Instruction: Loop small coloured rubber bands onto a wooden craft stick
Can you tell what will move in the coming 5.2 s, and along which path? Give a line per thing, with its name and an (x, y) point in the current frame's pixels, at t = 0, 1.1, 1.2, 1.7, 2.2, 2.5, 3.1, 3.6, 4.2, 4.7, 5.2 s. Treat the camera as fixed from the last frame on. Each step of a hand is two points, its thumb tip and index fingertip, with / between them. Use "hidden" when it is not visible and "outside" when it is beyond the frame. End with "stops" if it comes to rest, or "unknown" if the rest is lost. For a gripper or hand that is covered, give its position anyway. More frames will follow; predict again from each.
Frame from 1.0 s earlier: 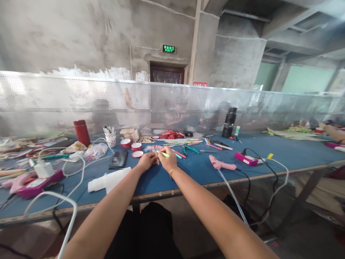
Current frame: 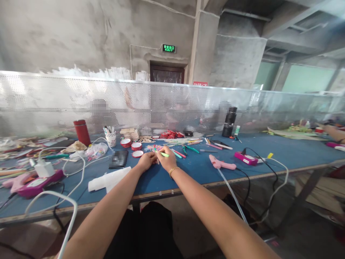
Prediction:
light green marker pen: (164, 155) (164, 154) (164, 154) (164, 154) (165, 154) (166, 153) (164, 152) (163, 148) stops
wooden craft stick with coloured stripes: (157, 158) (157, 158) (157, 158) (157, 158) (158, 158) (158, 158) (157, 158) (155, 153) (158, 150) stops
left hand: (160, 156)/(158, 160) (161, 156)/(158, 160) (161, 156)/(158, 160) (161, 156)/(157, 160) (161, 155)/(158, 160) (161, 155)/(158, 160) (159, 155)/(157, 162) (147, 153)/(145, 153) (128, 156)/(121, 147) stops
right hand: (160, 152)/(161, 154) (160, 152)/(161, 153) (160, 152)/(161, 154) (160, 152)/(161, 153) (161, 152)/(161, 153) (161, 150)/(162, 152) (160, 153)/(161, 150) (157, 149)/(159, 146) (160, 148)/(161, 145) stops

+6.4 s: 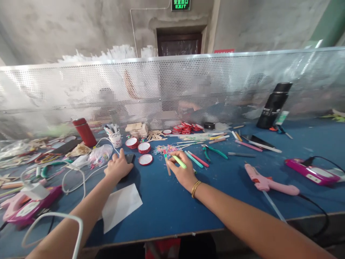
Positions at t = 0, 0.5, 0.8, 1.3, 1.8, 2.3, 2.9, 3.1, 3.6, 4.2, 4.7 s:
left hand: (132, 162)/(122, 149) (134, 160)/(121, 148) (132, 158)/(117, 147) (107, 181)/(114, 171) (119, 154)/(120, 144) (155, 171)/(157, 159) (169, 169)/(171, 170) (170, 168)/(170, 173) stops
right hand: (170, 161)/(172, 156) (170, 160)/(172, 155) (170, 160)/(172, 156) (169, 162)/(171, 158) (169, 161)/(171, 157) (167, 162)/(171, 157) (170, 160)/(174, 154) (178, 153)/(178, 152) (174, 159)/(175, 158) (172, 162)/(174, 165) (172, 162)/(174, 166)

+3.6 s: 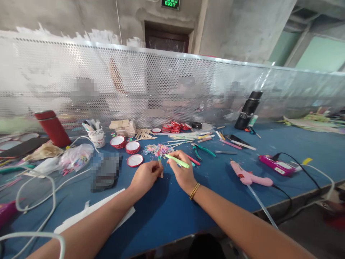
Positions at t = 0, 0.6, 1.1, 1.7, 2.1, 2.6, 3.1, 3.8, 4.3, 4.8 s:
light green marker pen: (177, 161) (174, 166) (173, 166) (175, 165) (173, 167) stops
right hand: (170, 159)/(170, 158) (168, 163)/(169, 166) stops

